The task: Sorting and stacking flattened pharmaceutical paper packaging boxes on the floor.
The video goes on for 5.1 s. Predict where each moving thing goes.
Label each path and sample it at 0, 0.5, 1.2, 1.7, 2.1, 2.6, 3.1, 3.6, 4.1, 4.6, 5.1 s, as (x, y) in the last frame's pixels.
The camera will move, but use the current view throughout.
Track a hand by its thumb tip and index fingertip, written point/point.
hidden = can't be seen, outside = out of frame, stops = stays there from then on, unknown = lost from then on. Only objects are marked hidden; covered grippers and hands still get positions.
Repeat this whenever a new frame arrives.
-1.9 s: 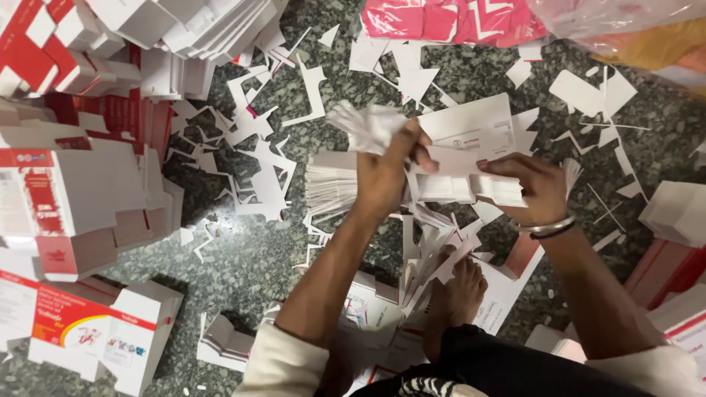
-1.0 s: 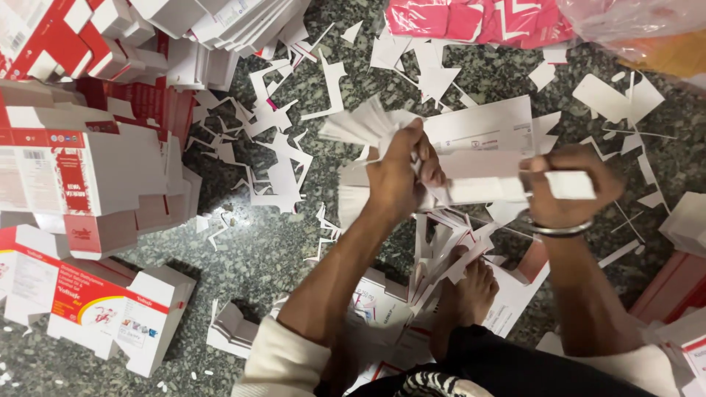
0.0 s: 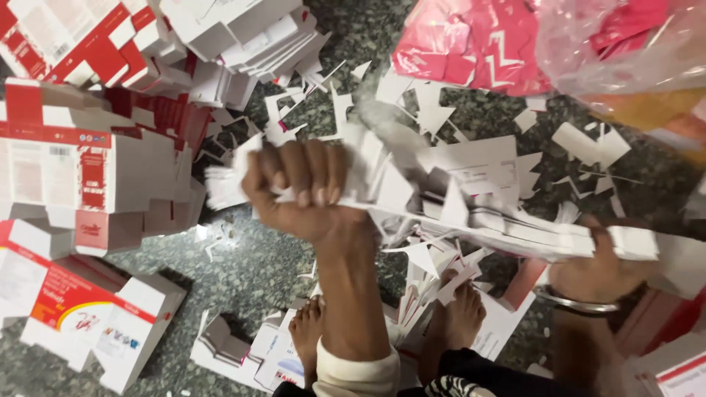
stack of white and magenta flat cartons: (513, 232) (528, 218) (461, 279) (500, 234) (494, 184) (494, 181) (491, 187) (483, 194) (489, 185) (458, 170) (353, 67)
bundle of white cardboard trimmings: (342, 176) (305, 43) hidden hidden hidden hidden hidden hidden hidden hidden hidden
left hand: (246, 158)/(289, 199) (304, 11)/(340, 31) outside (438, 167)/(456, 114) (415, 183)/(427, 145) (449, 205)/(456, 166) (390, 137)/(393, 130) (512, 4)/outside (428, 174)/(431, 159) (381, 178)/(372, 164) (276, 137)/(279, 133)
right hand: (607, 247)/(627, 240) (558, 259)/(577, 248) (434, 310)/(441, 304) (584, 225)/(576, 235) (574, 179)/(583, 189) (569, 180)/(578, 187) (569, 174)/(581, 184) (557, 179)/(562, 189) (561, 180)/(570, 185) (530, 111)/(536, 112) (503, 95)/(532, 55)

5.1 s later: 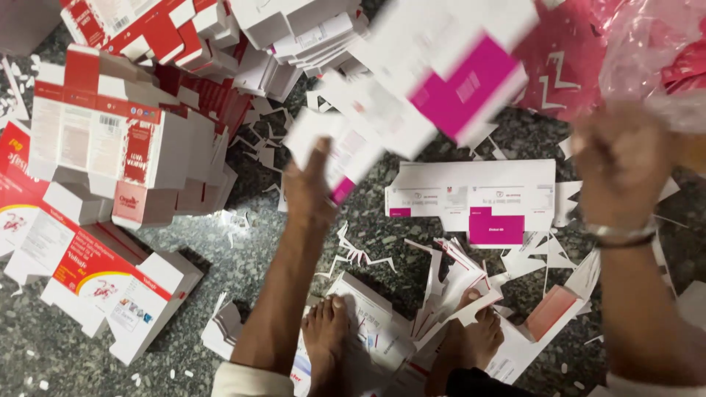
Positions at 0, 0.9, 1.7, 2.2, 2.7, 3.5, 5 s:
stack of white and magenta flat cartons: (414, 83) (275, 32) stops
stack of white and magenta flat cartons: (472, 198) (473, 201) (490, 214) (492, 214) (474, 212) (458, 217) (438, 214)
left hand: (325, 143)/(325, 137) (389, 179)/(375, 178) (405, 213)/(394, 164) (405, 193)/(409, 160) (538, 262)/(546, 208) (526, 249)/(527, 241) (497, 239)/(503, 236)
right hand: (577, 145)/(618, 110) (536, 217)/(556, 197) (554, 228)/(567, 209) (521, 233)/(536, 210) (534, 232)/(538, 217) (527, 248)/(544, 208) (517, 240)/(516, 230)

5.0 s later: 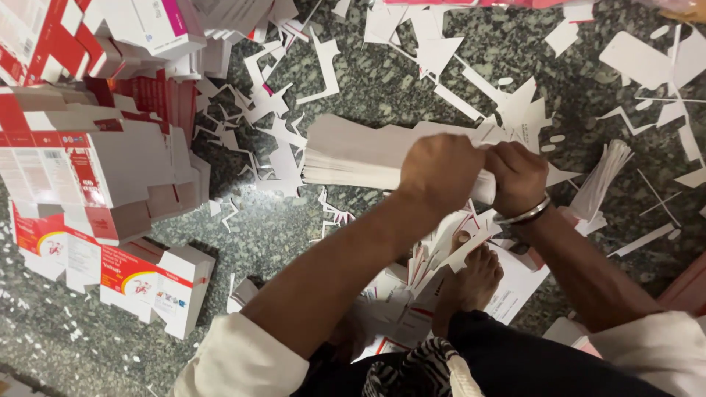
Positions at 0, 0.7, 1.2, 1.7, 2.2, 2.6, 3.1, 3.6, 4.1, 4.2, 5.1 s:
stack of white and magenta flat cartons: (149, 20) (149, 20) (149, 20) (149, 20) (149, 20) (149, 20) outside outside outside outside (41, 10)
stack of white and magenta flat cartons: (395, 158) (394, 159) (439, 143) (442, 108) (450, 111) (448, 109) (456, 112) (466, 110) (455, 107) (447, 109) (449, 105)
left hand: (457, 172)/(464, 167) (450, 203)/(453, 167) (461, 167)/(465, 116) (369, 126)/(337, 106) (365, 123)/(342, 110) (339, 112)/(319, 99) (382, 66)/(373, 76) (366, 63)/(363, 76) (320, 58)/(314, 78) (289, 46)/(299, 58) (88, 52)/(115, 44)
right hand: (484, 166)/(480, 155) (484, 169)/(476, 161) (491, 171)/(525, 150) (505, 106)/(528, 83) (522, 106)/(543, 85) (516, 105)/(540, 83) (509, 106)/(549, 71) (505, 106)/(545, 70) (507, 108)/(541, 72) (508, 110)/(541, 74) (508, 115)/(541, 76)

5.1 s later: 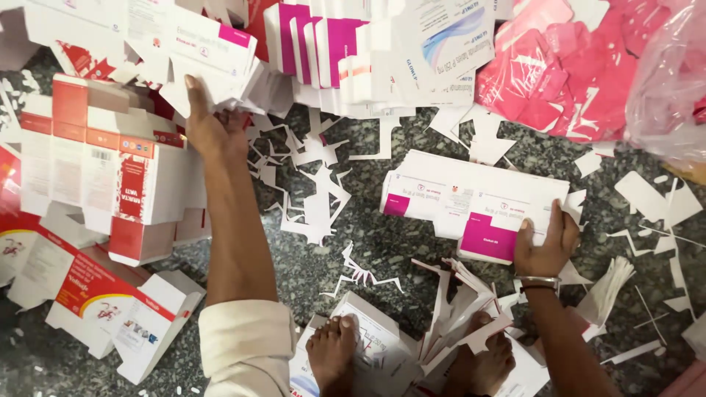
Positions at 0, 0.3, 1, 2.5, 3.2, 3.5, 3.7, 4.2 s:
stack of white and magenta flat cartons: (149, 33) (158, 39) (239, 74) stops
stack of white and magenta flat cartons: (474, 204) (476, 201) (476, 192) (493, 208) (471, 209) (461, 212) (454, 215) (453, 209)
left hand: (184, 80)/(204, 78) (175, 78)/(202, 76) (395, 187)/(385, 174) (411, 182)/(421, 154) (558, 236)/(565, 227) (553, 248)/(553, 244) (526, 246)/(528, 239) (527, 245)/(530, 231)
right hand: (524, 226)/(557, 203) (525, 224)/(559, 202) (554, 208)/(565, 194) (530, 226)/(539, 212) (538, 242)/(554, 230) (525, 254)/(544, 236) (521, 252)/(528, 236) (521, 242)/(537, 233)

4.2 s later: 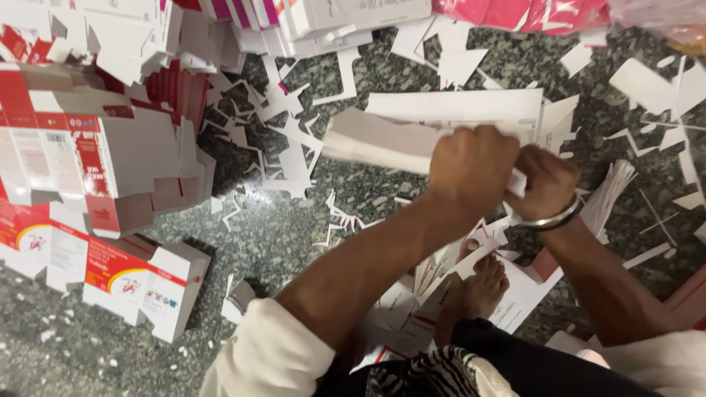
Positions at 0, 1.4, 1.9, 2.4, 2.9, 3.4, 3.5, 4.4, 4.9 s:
stack of white and magenta flat cartons: (417, 149) (441, 157) (455, 150) (489, 168) (497, 174) (561, 185) (568, 174) (544, 147) (538, 166)
bundle of white cardboard trimmings: hidden (481, 146) (488, 125) (412, 108) (375, 102) (264, 108) (265, 70) (304, 92) outside
left hand: (494, 175)/(496, 160) (454, 184)/(456, 140) (470, 158)/(447, 155) (451, 130)/(462, 151) (409, 118)/(423, 128) (262, 96)/(284, 92) (301, 77)/(330, 82) (347, 96)/(370, 104) (426, 30)/(399, 51)
right hand: (495, 174)/(512, 161) (507, 163)/(519, 155) (527, 137)/(537, 146) (566, 138)/(571, 152) (576, 147)/(577, 159) (664, 169)/outside (683, 178)/outside (666, 155)/outside (644, 156)/(668, 161)

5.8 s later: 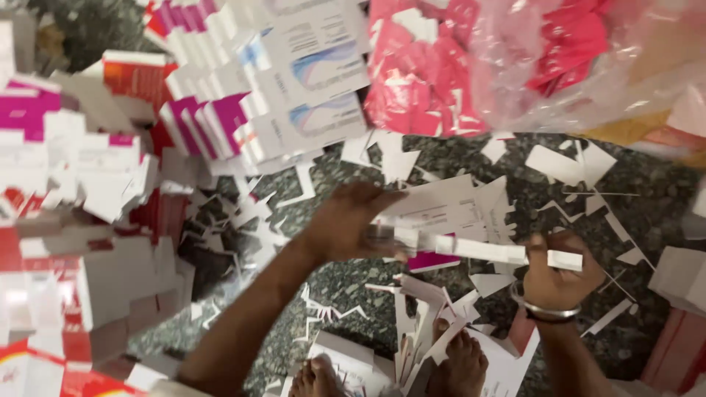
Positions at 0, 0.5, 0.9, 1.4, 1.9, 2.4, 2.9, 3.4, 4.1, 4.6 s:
stack of white and magenta flat cartons: (474, 247) (463, 248) (398, 252) (102, 199) (38, 180) (95, 195) stops
thin stack of white and magenta flat cartons: (425, 212) (425, 212) (425, 212) (425, 212) (425, 212) (401, 237) (405, 250) (399, 261) (384, 261) (383, 260)
left hand: (399, 257)/(401, 194) (395, 254)/(389, 236) (371, 289)/(373, 275) (178, 215)/(187, 209) (39, 176)/(80, 179) (347, 247)/(330, 231) (340, 251)/(325, 215) (321, 252)/(302, 214) (447, 273)/(449, 265) (448, 276)/(452, 260)
right hand: (538, 236)/(537, 247) (550, 225)/(555, 229) (422, 170)/(444, 125) (455, 240)/(464, 222) (458, 257)/(471, 236) (478, 240)/(496, 216) (488, 245)/(491, 228) (462, 257)/(460, 245) (473, 262)/(474, 239) (466, 271)/(472, 243)

